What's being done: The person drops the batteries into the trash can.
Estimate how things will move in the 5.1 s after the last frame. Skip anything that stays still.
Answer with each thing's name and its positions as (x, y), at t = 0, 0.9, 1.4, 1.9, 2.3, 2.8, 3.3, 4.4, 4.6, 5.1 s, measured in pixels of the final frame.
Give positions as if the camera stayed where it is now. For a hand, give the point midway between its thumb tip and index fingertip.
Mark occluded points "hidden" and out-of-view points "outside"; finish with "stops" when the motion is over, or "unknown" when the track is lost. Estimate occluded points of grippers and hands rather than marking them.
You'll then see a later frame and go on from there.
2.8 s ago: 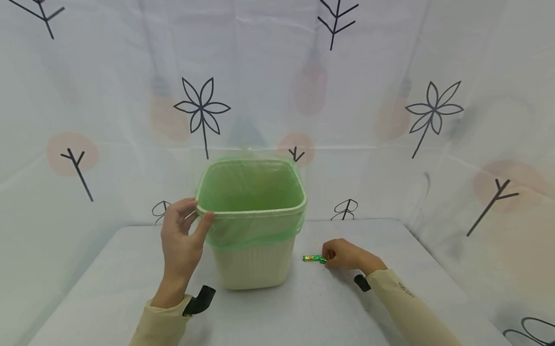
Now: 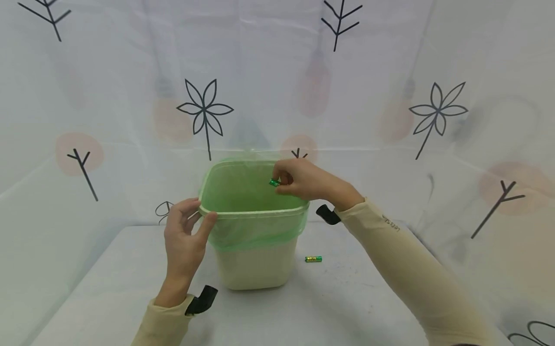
green and gold battery: (275, 183) (261, 193) hidden hidden hidden hidden hidden hidden hidden hidden
right hand: (284, 188) (270, 198) (268, 197) (285, 184) (317, 191) (326, 217) (319, 246) (317, 262) (318, 265) (319, 270)

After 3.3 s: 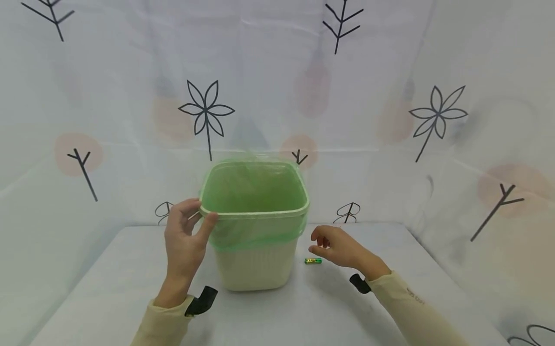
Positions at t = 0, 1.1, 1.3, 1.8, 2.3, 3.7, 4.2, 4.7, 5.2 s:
green and gold battery: (313, 260) (312, 260) (309, 263) (312, 265) (310, 269) (310, 180) (271, 186) (263, 192) hidden
right hand: (319, 248) (317, 264) (318, 267) (319, 272) (318, 274) (320, 186) (280, 191) (271, 197) (268, 199)

